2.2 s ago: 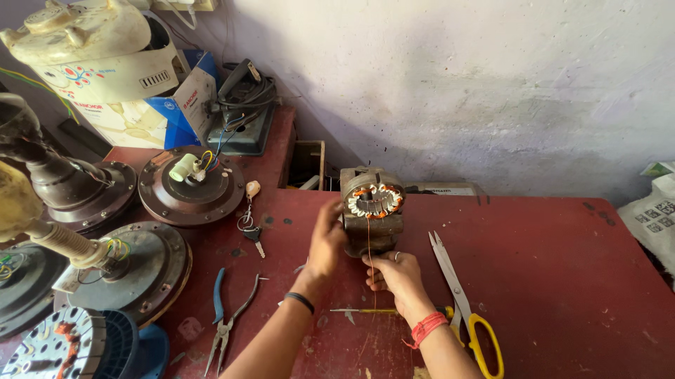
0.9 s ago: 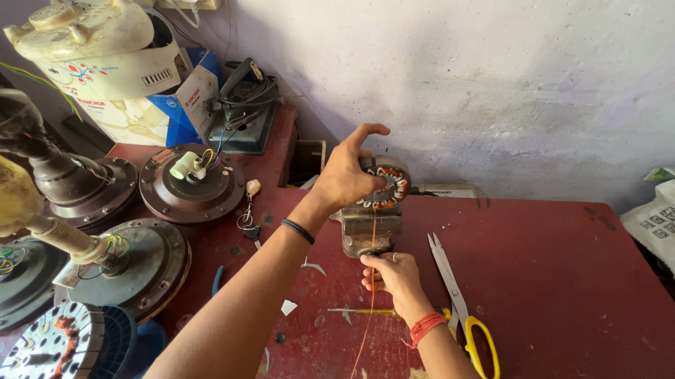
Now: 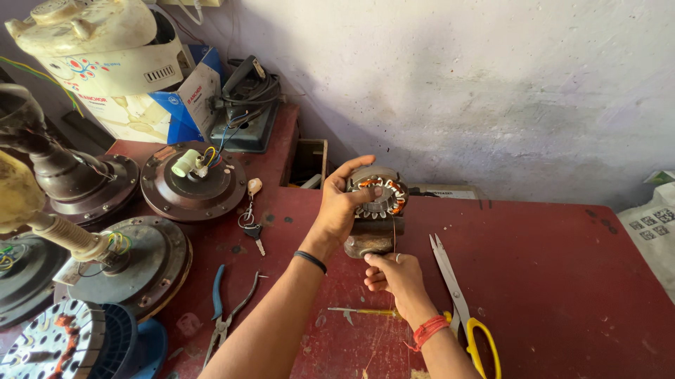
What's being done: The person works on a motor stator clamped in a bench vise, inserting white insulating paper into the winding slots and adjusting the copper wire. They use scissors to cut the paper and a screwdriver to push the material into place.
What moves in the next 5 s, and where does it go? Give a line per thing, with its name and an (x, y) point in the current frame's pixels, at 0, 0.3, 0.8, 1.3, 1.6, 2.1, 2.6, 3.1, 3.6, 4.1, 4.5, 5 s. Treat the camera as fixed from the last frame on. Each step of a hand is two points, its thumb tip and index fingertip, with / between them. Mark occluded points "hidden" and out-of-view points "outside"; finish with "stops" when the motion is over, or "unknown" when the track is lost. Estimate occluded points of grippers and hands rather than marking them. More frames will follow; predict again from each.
left hand: (379, 193)/(374, 158) (357, 168)/(375, 164) (359, 170)/(367, 159) (360, 170)/(371, 164) (358, 168)/(369, 158) (363, 171)/(370, 159) (359, 172)/(374, 169) (367, 162)/(371, 177) (362, 161)/(368, 169) (370, 163)/(373, 180) (363, 161)/(369, 178) (353, 162)/(362, 179)

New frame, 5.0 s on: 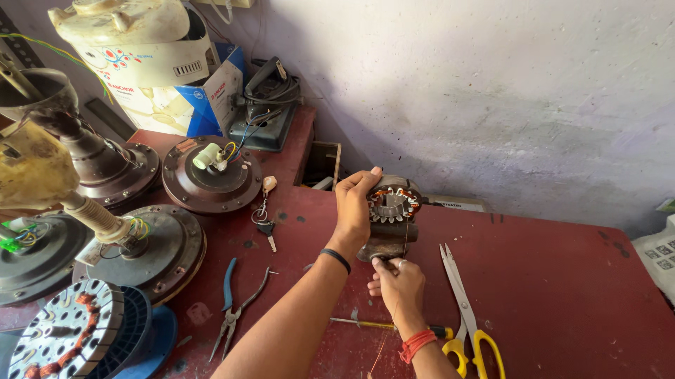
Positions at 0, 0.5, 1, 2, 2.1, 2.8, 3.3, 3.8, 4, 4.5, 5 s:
right hand: (376, 260)/(377, 269) (379, 259)/(380, 267) (378, 260)/(374, 265) (383, 257)/(372, 266) (380, 259)/(374, 266) (384, 264)/(378, 259) (385, 263)/(379, 262) (384, 263)/(377, 265) (386, 266)/(379, 261) (380, 264)/(391, 264) (378, 257)/(381, 271)

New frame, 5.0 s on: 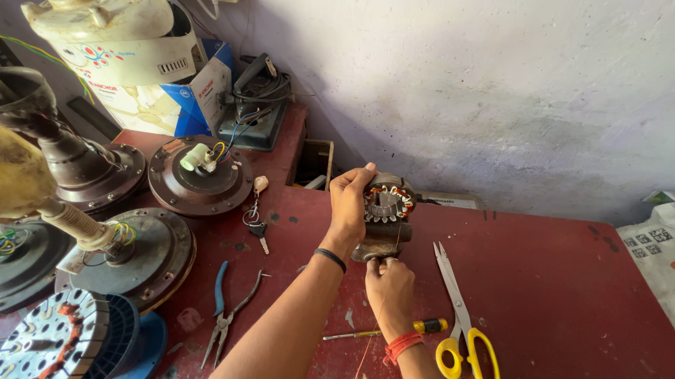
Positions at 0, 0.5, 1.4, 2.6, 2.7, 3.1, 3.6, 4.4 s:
yellow-handled screwdriver: (386, 332) (386, 332) (386, 332) (447, 245) (436, 238) (408, 234) (394, 234) (408, 230)
right hand: (371, 255)/(374, 269) (376, 259)/(369, 271) (378, 271)/(374, 275) (474, 239)/(483, 214) (460, 232)/(469, 207) (418, 225)/(426, 203) (403, 226)/(409, 198) (423, 215)/(427, 204)

